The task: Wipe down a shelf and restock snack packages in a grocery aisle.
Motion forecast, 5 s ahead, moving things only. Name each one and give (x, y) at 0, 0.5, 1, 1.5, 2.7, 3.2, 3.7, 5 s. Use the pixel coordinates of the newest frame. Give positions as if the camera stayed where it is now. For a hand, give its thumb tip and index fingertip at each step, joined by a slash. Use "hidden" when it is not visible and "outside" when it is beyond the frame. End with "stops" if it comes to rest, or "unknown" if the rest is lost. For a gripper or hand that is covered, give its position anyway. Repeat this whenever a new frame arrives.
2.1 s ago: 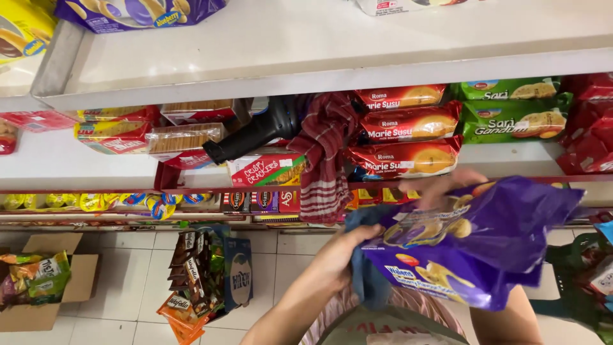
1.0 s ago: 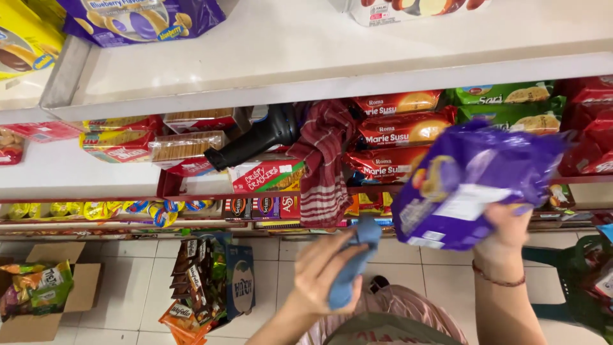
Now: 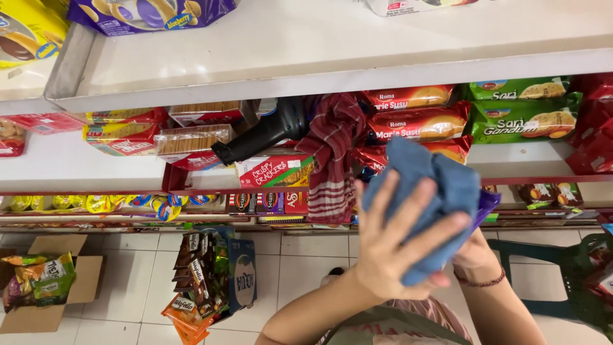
purple Walens blueberry snack pack: (474, 206) (508, 172) (515, 246) (577, 218) (505, 211) (442, 200) (409, 223) (542, 193)
blue cloth: (431, 203) (405, 251) (406, 208) (431, 225) (497, 147) stops
red checkered cloth: (332, 155) (332, 155) (332, 155) (332, 155) (332, 138) (331, 123) (405, 155) (501, 247)
left hand: (447, 267)/(452, 214) (411, 284)/(420, 253) (413, 219)/(422, 191) (433, 199)/(441, 202) (321, 122)/(316, 99) (328, 126)/(316, 113) (390, 169)/(394, 187) (465, 291)/(489, 275)
right hand: (453, 247)/(435, 184) (555, 194)/(519, 150) (553, 236)/(491, 197) (555, 223)/(579, 233) (503, 227)/(509, 199) (443, 217)/(446, 186) (439, 217)/(436, 185) (434, 220)/(414, 206)

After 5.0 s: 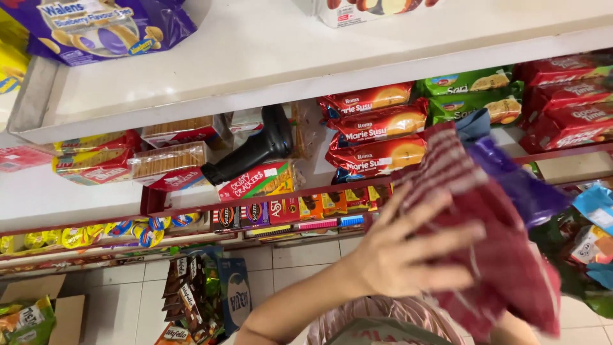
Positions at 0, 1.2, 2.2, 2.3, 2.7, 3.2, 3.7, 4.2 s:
purple Walens blueberry snack pack: (512, 182) (541, 198) (506, 270) (498, 271) (495, 268) (483, 191) (580, 224) (476, 248)
red checkered cloth: (479, 235) (516, 274) (510, 245) (500, 244) (494, 248) (533, 296) (444, 185) (365, 132)
left hand: (454, 282)/(473, 263) (513, 318)/(504, 280) (538, 282)/(489, 233) (514, 268)/(462, 223) (503, 277)/(470, 234) (513, 316)/(522, 308) (425, 207)/(450, 195) (396, 212)/(401, 149)
right hand: (419, 219)/(398, 209) (541, 245)/(521, 200) (495, 243)/(471, 221) (487, 241)/(465, 220) (496, 260)/(484, 209) (519, 217)/(514, 204) (572, 212)/(529, 194) (418, 228)/(395, 236)

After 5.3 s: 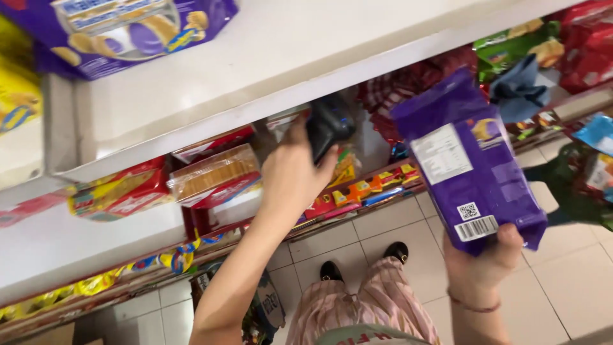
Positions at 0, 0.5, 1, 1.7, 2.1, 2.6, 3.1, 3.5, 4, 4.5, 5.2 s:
purple Walens blueberry snack pack: (466, 163) (539, 156) (511, 159) (411, 225) (281, 277) (248, 187) (102, 72) (114, 73) (136, 73) (167, 102) hidden
black barcode scanner: (328, 127) (424, 301) (364, 206) (316, 152) (312, 159) (312, 159) (312, 159) (312, 159) (312, 159) (312, 159) hidden
left hand: (334, 150)/(304, 116) (383, 344)/(399, 324) (371, 257)/(340, 202) (316, 185)/(309, 152) (236, 309)/(207, 214) (249, 328)/(116, 196) (73, 139)/outside (96, 119)/(31, 66) (113, 121)/(58, 68) (72, 139)/(43, 116) (529, 281)/(539, 269)
right hand: (497, 224)/(486, 198) (515, 253)/(508, 194) (505, 247)/(497, 185) (495, 271)/(498, 235) (403, 218)/(384, 140) (332, 175)/(318, 111) (260, 91)/(257, 1) (246, 80)/(230, 15) (254, 82)/(244, 34) (310, 105)/outside (579, 332)/(585, 324)

